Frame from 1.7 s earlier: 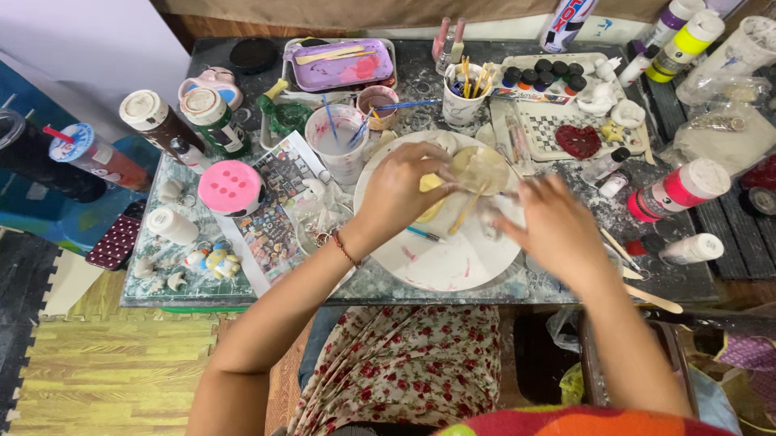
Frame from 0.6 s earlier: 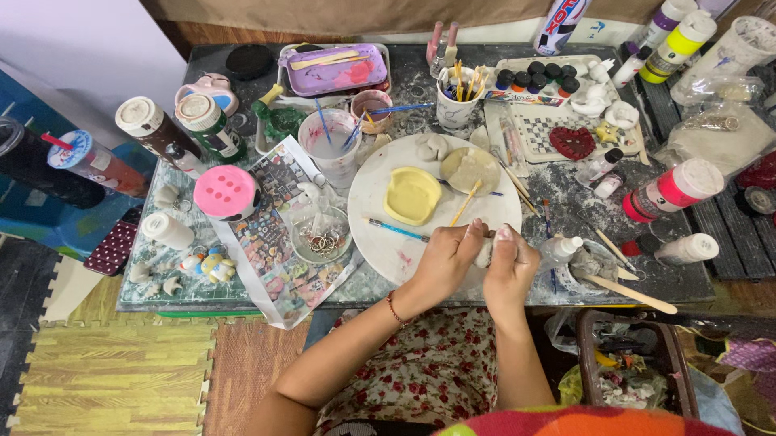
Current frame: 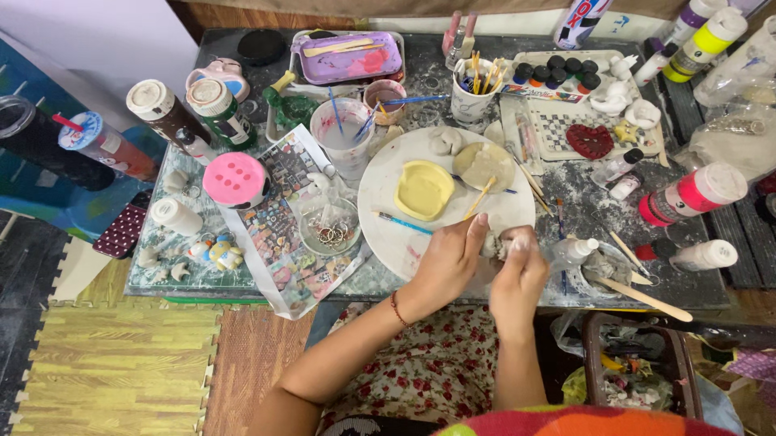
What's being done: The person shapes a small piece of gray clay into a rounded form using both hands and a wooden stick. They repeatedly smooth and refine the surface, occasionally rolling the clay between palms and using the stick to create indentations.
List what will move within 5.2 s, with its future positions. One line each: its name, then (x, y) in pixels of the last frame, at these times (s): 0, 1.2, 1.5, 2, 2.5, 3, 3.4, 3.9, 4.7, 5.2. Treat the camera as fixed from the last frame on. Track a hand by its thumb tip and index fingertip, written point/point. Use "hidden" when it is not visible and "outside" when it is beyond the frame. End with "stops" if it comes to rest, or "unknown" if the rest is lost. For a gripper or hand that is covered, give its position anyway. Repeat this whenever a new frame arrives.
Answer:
small rounded gray clay piece: hidden (520, 248) (514, 241) (504, 229) (514, 209) (515, 237) (521, 240) (540, 230) hidden hidden
rough gray clay lump: (493, 245) (467, 234) stops
left hand: (484, 216)/(478, 239) (476, 235)/(469, 210) (434, 214)/(482, 200) (451, 191)/(447, 136) (446, 134)/(457, 116) (509, 218)/(510, 249) (515, 229)/(505, 251) (510, 215)/(493, 197) (456, 212)/(501, 198) (406, 189)/(458, 159)
right hand: (518, 237)/(504, 237) (523, 239)/(515, 253) (461, 255)/(456, 244) (499, 224)/(501, 208) (512, 218)/(519, 203) (498, 237)/(527, 218) (525, 238)/(523, 242) (536, 229)/(534, 221) (469, 255)/(511, 168) (404, 329)/(405, 234)

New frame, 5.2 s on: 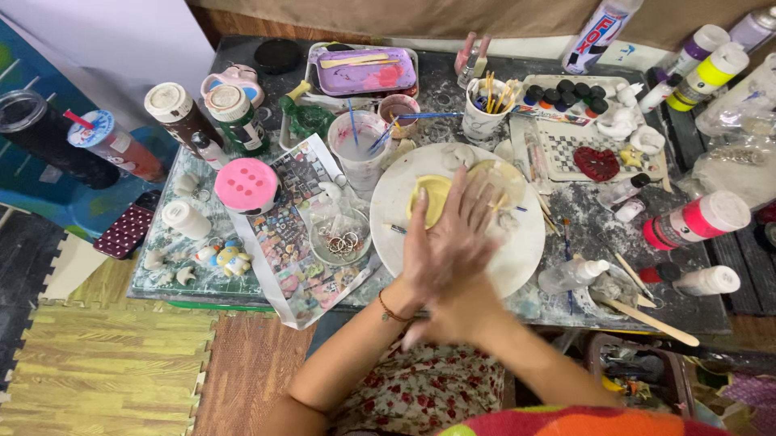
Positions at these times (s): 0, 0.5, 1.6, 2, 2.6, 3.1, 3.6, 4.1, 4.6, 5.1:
small rounded gray clay piece: hidden hidden hidden hidden hidden hidden hidden (391, 256) (463, 293) (416, 278)
left hand: (423, 204)/(474, 176) (425, 218)/(472, 187) (392, 214)/(438, 175) (375, 213)/(423, 175) (395, 226)/(442, 196) (342, 270)/(375, 186) (348, 217)/(398, 186) (370, 223)/(414, 192) (455, 302)/(472, 294) (415, 285)/(421, 276)
right hand: (414, 343)/(421, 248) (405, 324)/(427, 231) (409, 345)/(419, 269) (397, 332)/(411, 252) (388, 320)/(397, 239) (378, 296)/(371, 217) (378, 282)/(380, 212) (409, 247)/(405, 177) (456, 302)/(467, 286) (450, 275)/(453, 249)

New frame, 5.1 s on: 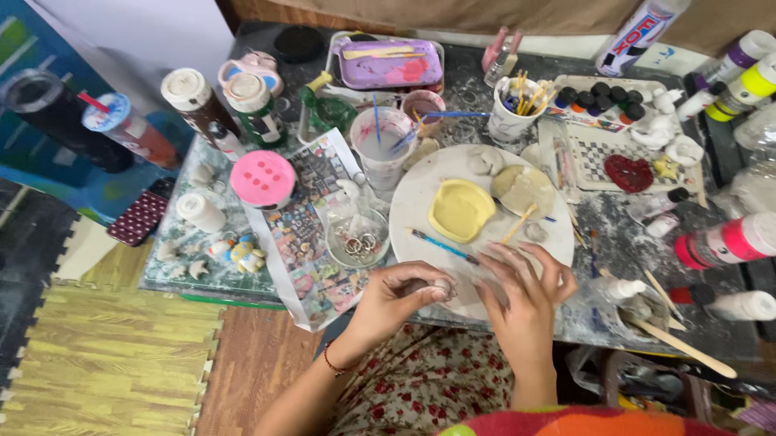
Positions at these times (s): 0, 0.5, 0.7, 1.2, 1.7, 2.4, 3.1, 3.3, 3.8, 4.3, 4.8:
yellow wooden sculpting stick: (519, 224) (519, 224) (519, 224) (519, 224) (519, 224) (519, 224) (561, 226) (585, 282) (572, 310) (586, 317) (602, 321)
blue craft knife: (444, 247) (444, 247) (499, 250) (626, 257) (652, 295) (475, 258) stops
small rounded gray clay piece: (441, 287) (446, 284) (486, 252) (518, 234) (514, 255) (455, 208) (482, 230) (486, 243) (494, 260) (509, 274) (516, 285)
left hand: (441, 295)/(447, 285) (445, 297)/(452, 270) (486, 267)/(490, 241) (523, 248)/(511, 225) (516, 271)/(516, 240) (462, 218)/(458, 198) (482, 249)/(495, 208) (493, 262)/(507, 222) (503, 277)/(506, 251) (510, 285)/(517, 263) (511, 295)/(525, 277)
right hand: (476, 285)/(483, 259) (465, 270)/(472, 256) (484, 265)/(494, 250) (643, 268)/(630, 266) (682, 319)/(654, 288) (503, 267)/(505, 250) (577, 248)/(582, 229) (603, 301)/(611, 290) (598, 317)/(599, 305) (597, 324)/(613, 322) (608, 322)/(632, 323)

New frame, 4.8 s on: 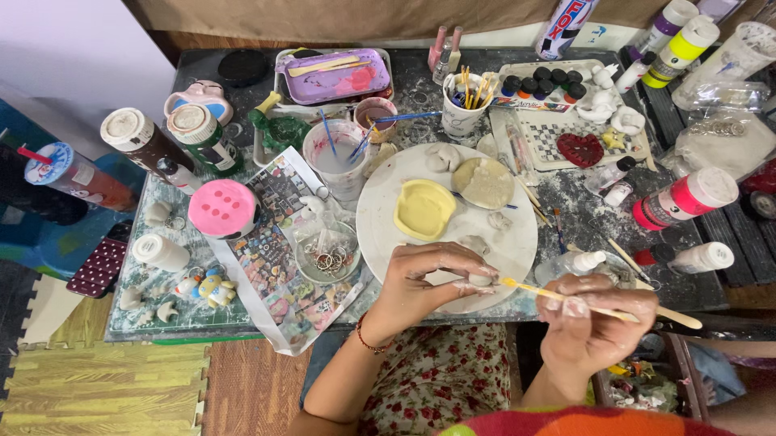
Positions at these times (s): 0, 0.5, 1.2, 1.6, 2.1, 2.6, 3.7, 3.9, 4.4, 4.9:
yellow wooden sculpting stick: (567, 299) (545, 303) (547, 304) (561, 303) (603, 321) hidden (465, 305) (457, 306) (448, 299) (436, 289)
small rounded gray clay piece: (480, 279) (482, 282) (483, 279) (484, 276) (483, 272) (437, 274) (417, 282) stops
left hand: (478, 290)/(487, 269) (479, 293)/(486, 271) (480, 289)/(489, 266) (480, 286)/(489, 264) (483, 286)/(487, 263) (439, 288)/(439, 263) (418, 296)/(417, 271) (419, 295)/(418, 273) (423, 295)/(427, 271) (420, 296)/(426, 272)
right hand: (571, 300)/(595, 297) (553, 303)/(580, 295) (554, 310)/(577, 300) (570, 304)/(597, 299) (634, 310)/(618, 308) (550, 302)/(550, 293) (457, 304)/(463, 295) (454, 311)/(460, 302) (450, 310)/(454, 298) (447, 309)/(447, 292)

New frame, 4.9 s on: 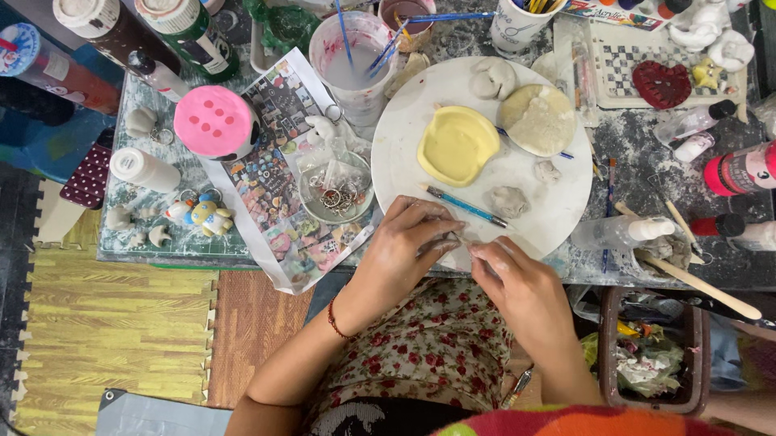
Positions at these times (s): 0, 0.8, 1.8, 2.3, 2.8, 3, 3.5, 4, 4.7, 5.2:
yellow wooden sculpting stick: (469, 246) (493, 233) (504, 242) (509, 247) (519, 248) (527, 254) (499, 241) stops
small clear spray bottle: (620, 233) (620, 233) (620, 233) (620, 233) (620, 233) (620, 233) (620, 233) (626, 266) (576, 318) (566, 340)
small rounded gray clay piece: (452, 236) (439, 225) (430, 221) (428, 232) (444, 252) (446, 249) (487, 267) (545, 279) (560, 261) (561, 265)
left hand: (448, 250)/(459, 224) (436, 241)/(447, 203) (425, 227)/(429, 201) (431, 241)/(424, 192) (449, 264)/(449, 246) (450, 261)/(453, 245) (496, 259)/(494, 264) (541, 268)/(560, 265) (555, 247)/(576, 247) (562, 250)/(583, 249)
right hand: (476, 267)/(481, 249) (498, 255)/(502, 235) (485, 236)/(493, 217) (498, 254)/(516, 244) (523, 258)/(533, 247) (512, 252)/(520, 241) (597, 236)/(642, 243) (645, 271)/(656, 255) (561, 307)/(596, 301) (574, 340)/(602, 327)

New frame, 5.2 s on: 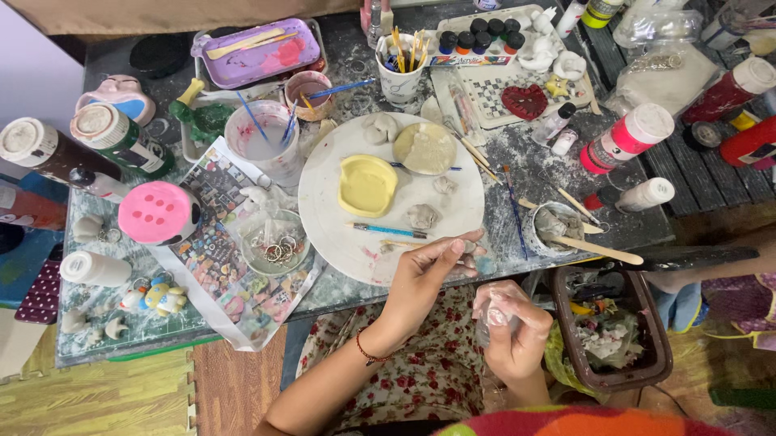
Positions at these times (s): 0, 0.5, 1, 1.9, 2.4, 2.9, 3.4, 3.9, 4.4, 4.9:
small clear spray bottle: (495, 322) (522, 291) (511, 220) (520, 213) stops
small rounded gray clay piece: (464, 257) (465, 257) (445, 259) (411, 259) (393, 259) (402, 257) (317, 261) (270, 275) (277, 282) (263, 271)
left hand: (457, 244)/(480, 241) (460, 252)/(473, 235) (442, 254)/(452, 243) (337, 240)/(356, 240) (375, 248)/(397, 247) (393, 254)/(421, 245) (311, 265)/(316, 242) (265, 281)/(259, 245) (268, 292)/(263, 254) (271, 284)/(248, 260)
right hand: (492, 317)/(506, 298) (540, 292)/(552, 268) (512, 213)/(531, 205) (420, 260)/(432, 246) (419, 267)/(427, 246) (408, 264)/(409, 254) (320, 280)/(313, 252) (269, 287)/(263, 261) (286, 282)/(279, 274) (282, 311)/(266, 274)

